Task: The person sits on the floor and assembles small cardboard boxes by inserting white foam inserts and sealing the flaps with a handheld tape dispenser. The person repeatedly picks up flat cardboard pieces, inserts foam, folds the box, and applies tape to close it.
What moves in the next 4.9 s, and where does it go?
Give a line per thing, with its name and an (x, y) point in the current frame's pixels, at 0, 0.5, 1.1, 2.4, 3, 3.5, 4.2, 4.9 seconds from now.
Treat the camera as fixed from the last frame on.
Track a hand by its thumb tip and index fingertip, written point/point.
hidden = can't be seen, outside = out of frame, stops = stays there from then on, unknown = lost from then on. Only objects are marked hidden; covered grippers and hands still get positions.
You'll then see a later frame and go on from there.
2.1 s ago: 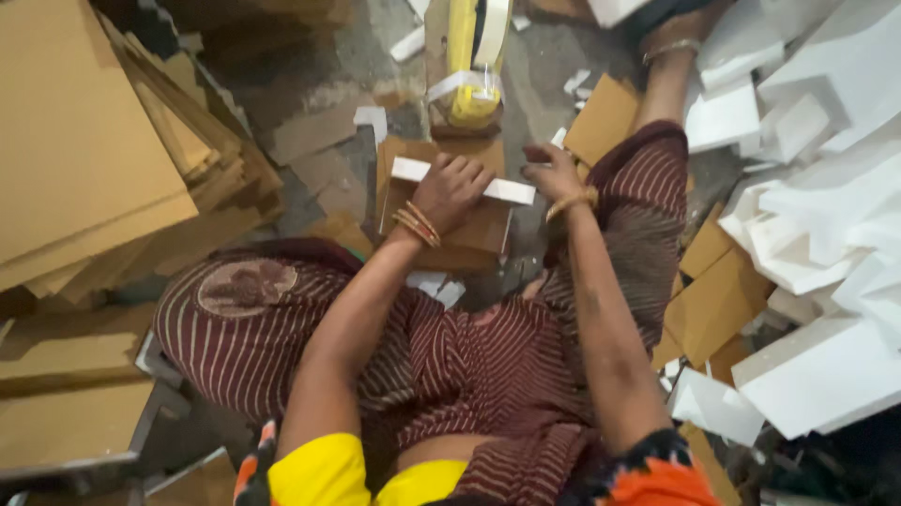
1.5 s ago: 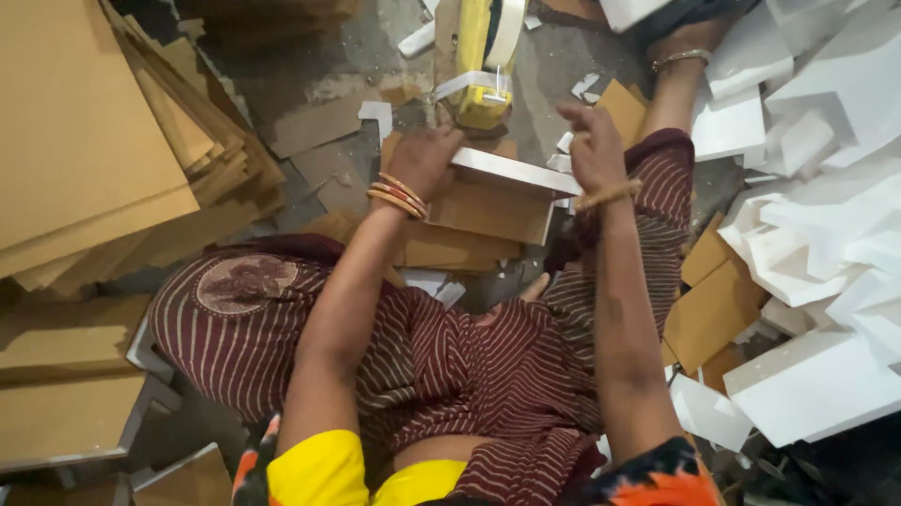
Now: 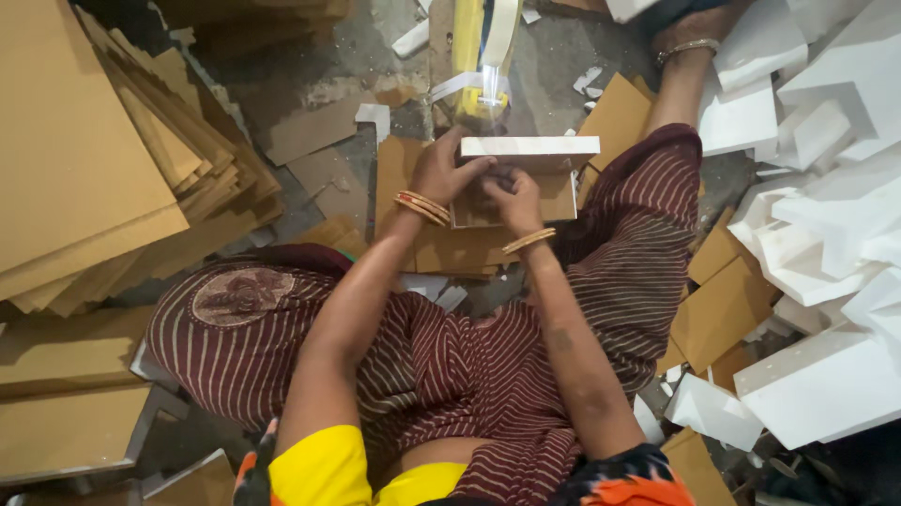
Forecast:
cardboard-covered foam corner piece: (521, 176) (520, 179) (516, 205) (253, 105) hidden hidden hidden hidden
white L-shaped foam insert: (852, 82) (852, 82) (852, 82) (852, 82) (852, 82) (854, 85) (510, 212) (502, 248)
brown cardboard sheet: hidden hidden hidden (528, 207) (528, 207) (509, 192) (441, 255) (493, 207)
left hand: (491, 160)/(472, 136) (463, 166)/(472, 138) (463, 185)/(470, 162) (471, 197)/(465, 170) (464, 204)/(463, 149) (470, 207)/(470, 143) (458, 166)/(464, 162) (473, 173)/(467, 150)
right hand: (483, 180)/(483, 169) (497, 125)/(499, 121) (520, 154)/(526, 151) (533, 201)/(541, 177) (844, 155)/(848, 153) (871, 116)/(874, 116) (562, 259)/(550, 230) (522, 282)/(508, 245)

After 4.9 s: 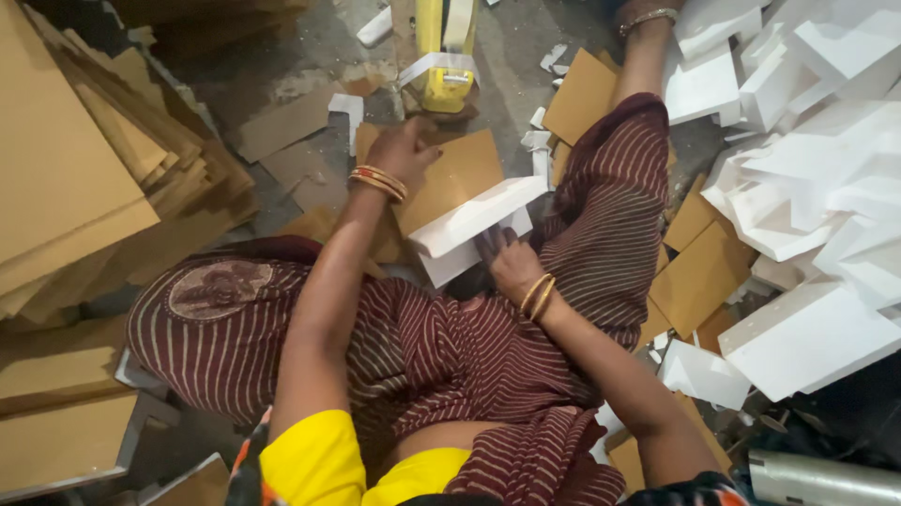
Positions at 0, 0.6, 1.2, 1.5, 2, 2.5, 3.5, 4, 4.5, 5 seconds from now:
white L-shaped foam insert: (472, 228) (428, 161) (423, 166) (425, 167) (424, 162) (425, 164) (427, 161) (422, 163) (428, 139) (419, 145)
brown cardboard sheet: (701, 277) (701, 277) (701, 277) (701, 277) (720, 265) (734, 288) (666, 282) (596, 198) (438, 186) (435, 182)
left hand: (434, 155)/(426, 133) (409, 153)/(419, 133) (416, 164)/(410, 133) (415, 167)/(408, 136) (417, 164)/(410, 130) (415, 162)/(406, 129) (419, 163)/(406, 134) (417, 156)/(411, 131) (406, 137)/(420, 125) (429, 165)/(409, 139)
right hand: (494, 260)/(477, 224) (413, 214)/(422, 177) (702, 252)/(731, 240) (687, 285)/(728, 307) (705, 303)/(730, 296) (726, 308)/(741, 300) (654, 293)/(649, 280) (586, 239)/(611, 210) (444, 217)/(427, 186) (381, 227)/(383, 186)

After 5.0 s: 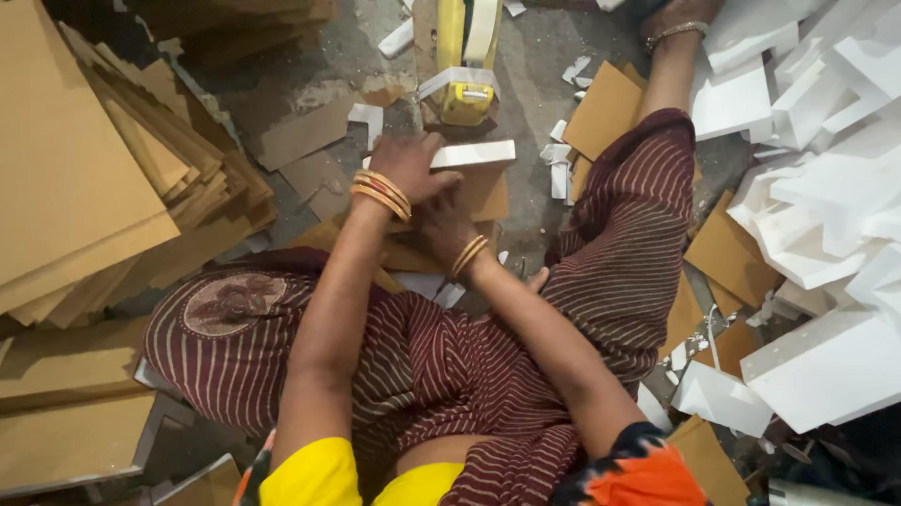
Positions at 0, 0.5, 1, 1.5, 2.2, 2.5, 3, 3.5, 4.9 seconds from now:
white L-shaped foam insert: (443, 156) (444, 150) (444, 151) (431, 148) (433, 140) (435, 143) (436, 144) (447, 157) (483, 158)
brown cardboard sheet: (458, 193) (450, 190) (447, 192) (442, 187) (440, 183) (441, 187) (443, 186) (448, 195) (481, 201)
left hand: (452, 176)/(434, 150) (439, 172)/(435, 144) (435, 163)/(437, 140) (436, 167)/(427, 136) (434, 161)/(431, 131) (436, 163)/(431, 132) (438, 166)/(432, 134) (442, 169)/(443, 145) (429, 153)/(437, 138)
right hand: (401, 236)/(404, 195) (510, 178)/(555, 140) (476, 167)/(498, 136) (520, 142)/(506, 117) (487, 160)/(483, 161) (485, 170)/(483, 168) (513, 151)/(507, 125) (494, 138)/(493, 138) (487, 99)/(487, 103)

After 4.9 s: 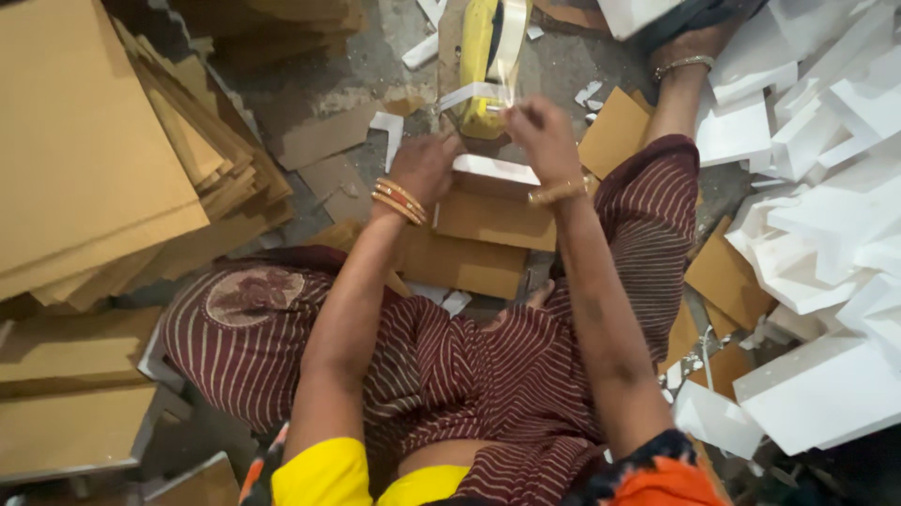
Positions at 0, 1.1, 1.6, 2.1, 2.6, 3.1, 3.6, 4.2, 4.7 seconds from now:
white L-shaped foam insert: (500, 171) (529, 165) (522, 190) (526, 195) (583, 120) (445, 164) (444, 161) (450, 154) (455, 156)
brown cardboard sheet: hidden hidden hidden hidden (553, 116) (464, 146) (467, 144) (470, 142) (480, 155)
brown cardboard sheet: (496, 214) (505, 204) (508, 227) (513, 233) (579, 182) (453, 205) stops
left hand: (448, 164)/(456, 150) (469, 178)/(475, 147) (470, 188)/(472, 169) (481, 193)/(477, 174) (526, 192)/(516, 139) (447, 180)/(448, 154) (442, 167)/(446, 152) (452, 177)/(455, 145) (453, 178)/(461, 141)
right hand: (507, 114)/(507, 119) (516, 154)/(523, 145) (504, 168)/(500, 165) (524, 178)/(525, 162) (594, 195)/(599, 187) (542, 174)/(540, 166) (513, 151)/(507, 155) (499, 174)/(503, 173) (508, 129)/(503, 134)

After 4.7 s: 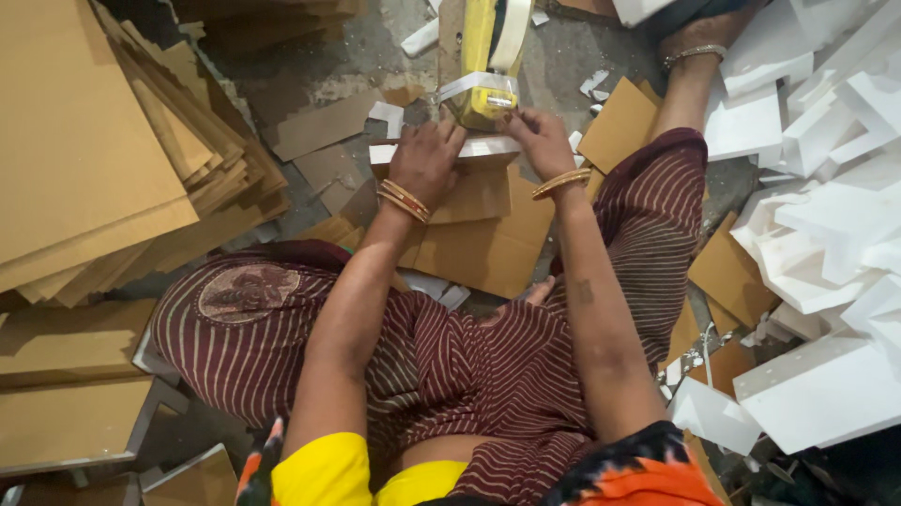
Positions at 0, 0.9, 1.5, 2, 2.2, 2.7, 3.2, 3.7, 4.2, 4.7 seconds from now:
white L-shaped foam insert: (453, 148) (481, 185) (507, 170) (518, 157) (520, 152) (522, 147) (524, 144) (511, 183) (521, 184) (528, 192)
brown cardboard sheet: (479, 146) (495, 169) (512, 161) (521, 149) (522, 145) (524, 135) (524, 148) (524, 160) (524, 173) (533, 177)
brown cardboard sheet: (458, 193) (475, 223) (493, 207) (496, 199) (501, 195) (512, 189) (506, 192) (503, 223) (507, 220) (520, 221)
left hand: (451, 170)/(459, 132) (488, 202)/(489, 173) (447, 167)/(458, 145) (459, 164)/(462, 139) (456, 165)/(465, 136) (481, 166)/(469, 141) (452, 168)/(459, 140) (462, 179)/(474, 157) (483, 184)/(480, 157) (491, 196)/(512, 136)
right hand: (507, 119)/(501, 125) (522, 184)/(525, 161) (551, 119)/(542, 95) (483, 178)/(483, 171) (474, 178)/(471, 170) (474, 193)/(473, 190) (486, 118)/(486, 115) (502, 162)/(503, 164) (543, 219)/(554, 184) (562, 232)/(556, 191)

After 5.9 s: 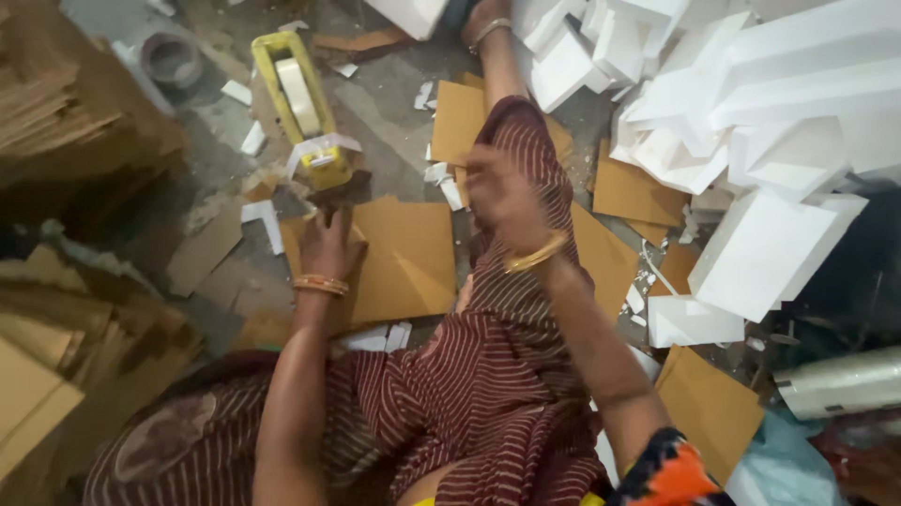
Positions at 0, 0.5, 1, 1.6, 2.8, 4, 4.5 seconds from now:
white L-shaped foam insert: (690, 84) (689, 95) (598, 104) (405, 268) (358, 255) (360, 248) (356, 246)
brown cardboard sheet: (387, 260) (384, 266) (381, 260) (365, 226) (348, 215) hidden hidden
brown cardboard sheet: (602, 260) (602, 260) (602, 260) (602, 260) (602, 260) (649, 225) (610, 241)
left hand: (363, 243)/(346, 207) (358, 245)/(335, 213) (339, 234)/(320, 217) (334, 232)/(328, 229) (353, 251)/(339, 223) (358, 241)/(344, 217) (356, 235)/(342, 215)
right hand: (483, 200)/(478, 173) (674, 146)/(714, 97) (645, 145)/(660, 116) (438, 242)/(436, 220) (413, 245)/(419, 205) (660, 262)/(669, 258) (610, 268)/(604, 253)

